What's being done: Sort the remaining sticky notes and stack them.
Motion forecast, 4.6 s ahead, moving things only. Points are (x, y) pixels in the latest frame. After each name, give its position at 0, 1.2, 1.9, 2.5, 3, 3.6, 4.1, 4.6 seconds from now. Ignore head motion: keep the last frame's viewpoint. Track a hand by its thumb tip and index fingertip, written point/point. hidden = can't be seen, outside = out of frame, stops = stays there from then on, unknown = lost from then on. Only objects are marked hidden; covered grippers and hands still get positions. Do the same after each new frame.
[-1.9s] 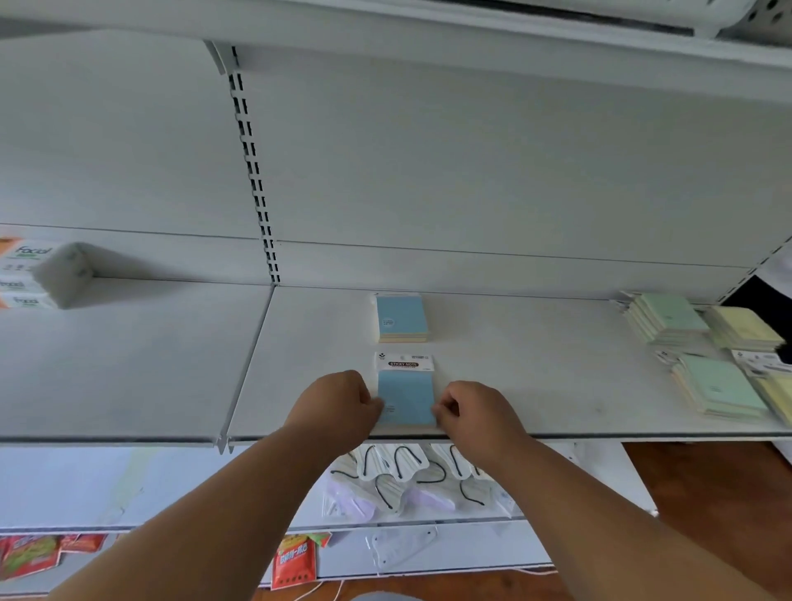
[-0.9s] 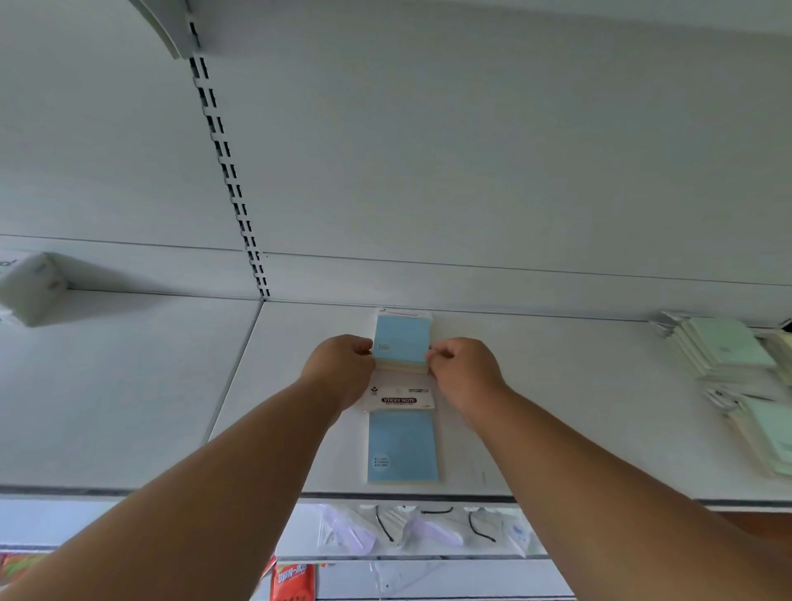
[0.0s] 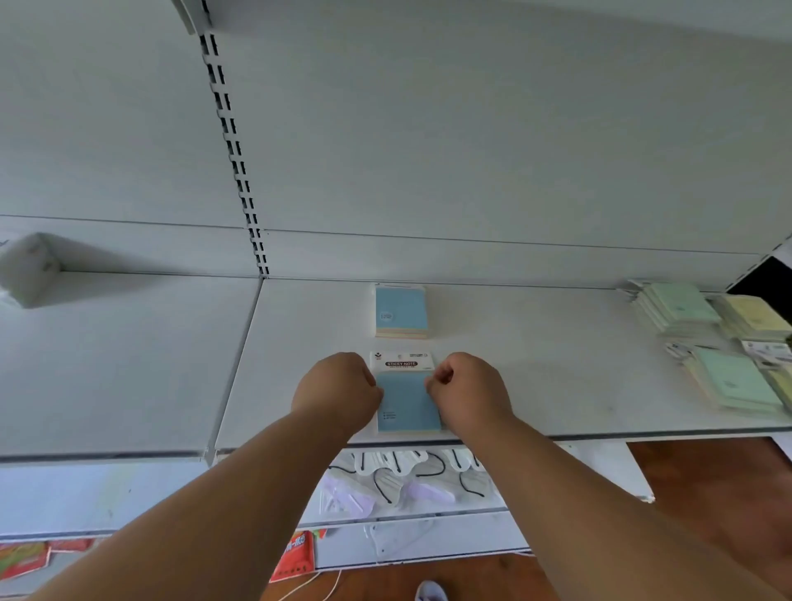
green sticky note stack: (676, 309) (688, 306) (612, 310) (569, 329) (571, 317) (555, 308) stops
left hand: (371, 386)/(368, 388) (664, 322)/(654, 324) (605, 320)/(595, 299) (552, 355)/(546, 309) (553, 344)/(542, 303) (538, 308)/(525, 316) (530, 341)/(515, 329) (534, 326)/(520, 328)
right hand: (432, 374)/(437, 380) (715, 300)/(713, 291) (631, 328)/(624, 298) (580, 362)/(579, 315) (585, 346)/(584, 306) (569, 305)/(567, 319) (591, 339)/(596, 345) (579, 331)/(582, 336)

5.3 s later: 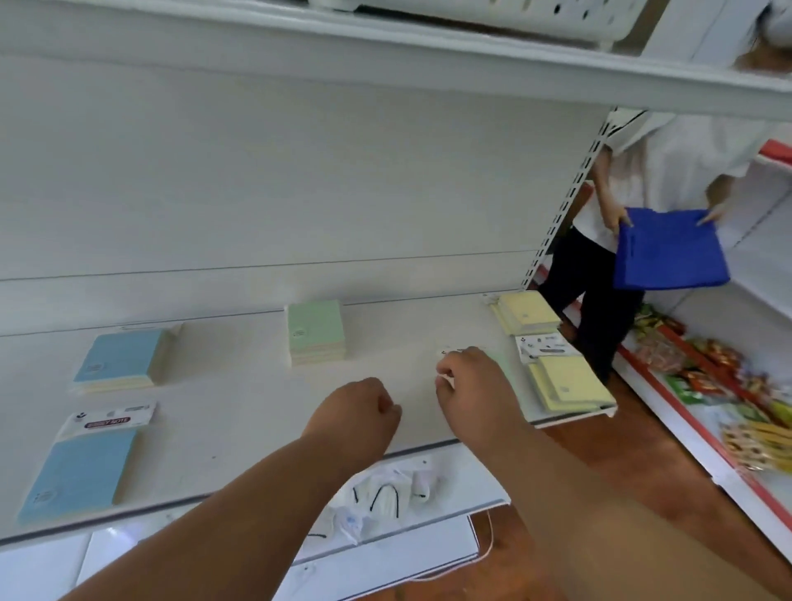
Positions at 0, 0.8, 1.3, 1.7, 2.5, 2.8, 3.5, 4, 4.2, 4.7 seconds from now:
green sticky note stack: (497, 369) (428, 379) (320, 384) (321, 397) (328, 401) (330, 408) (327, 417) stops
left hand: (393, 400)/(386, 409) (410, 399)/(417, 407) (291, 431)/(286, 379) (298, 435)/(282, 384) (297, 427)/(294, 438) (279, 425)/(281, 439) (300, 451)/(280, 458) (300, 453)/(285, 458) (277, 457)/(274, 446) (446, 373)/(449, 364)
right hand: (440, 372)/(438, 372) (445, 393)/(438, 387) (337, 417)/(339, 362) (331, 424)/(342, 372) (344, 413)/(350, 428) (363, 397)/(365, 414) (355, 451)/(369, 454) (358, 447)/(368, 447) (396, 437)/(392, 432) (492, 344)/(497, 345)

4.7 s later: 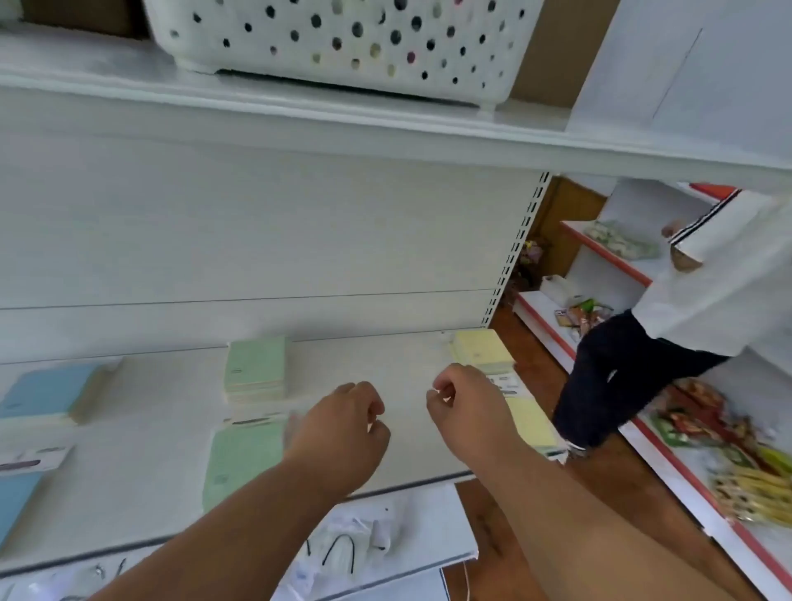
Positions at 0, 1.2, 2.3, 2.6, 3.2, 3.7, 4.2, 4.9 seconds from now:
yellow sticky note stack: (481, 349) (412, 358) (421, 354) stops
yellow sticky note stack: (527, 416) (527, 416) (527, 416) (527, 416) (527, 416) (509, 419) (519, 422) (457, 412)
left hand: (377, 415)/(382, 405) (393, 383)/(397, 355) (406, 343)/(396, 364) (404, 380)/(391, 369) (404, 379)/(390, 378) (482, 418)/(471, 421) (499, 431)/(479, 422) (421, 432)/(421, 429)
right hand: (429, 385)/(435, 385) (425, 379)/(429, 347) (431, 342)/(442, 357) (456, 368)/(468, 369) (459, 372)/(460, 370) (520, 404)/(522, 390) (517, 413)/(519, 402) (465, 424)/(467, 403)

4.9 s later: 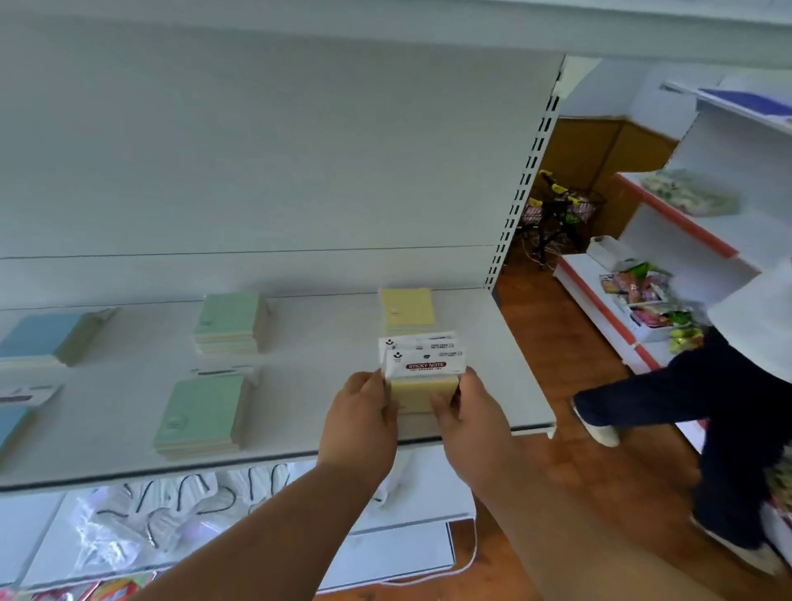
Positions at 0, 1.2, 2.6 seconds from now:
yellow sticky note stack: (422, 377) (429, 398) (430, 404)
left hand: (384, 396)/(387, 392) (382, 414)/(375, 410) (395, 418)/(383, 415)
right hand: (433, 391)/(439, 368) (453, 386)/(461, 408) (450, 419)/(465, 419)

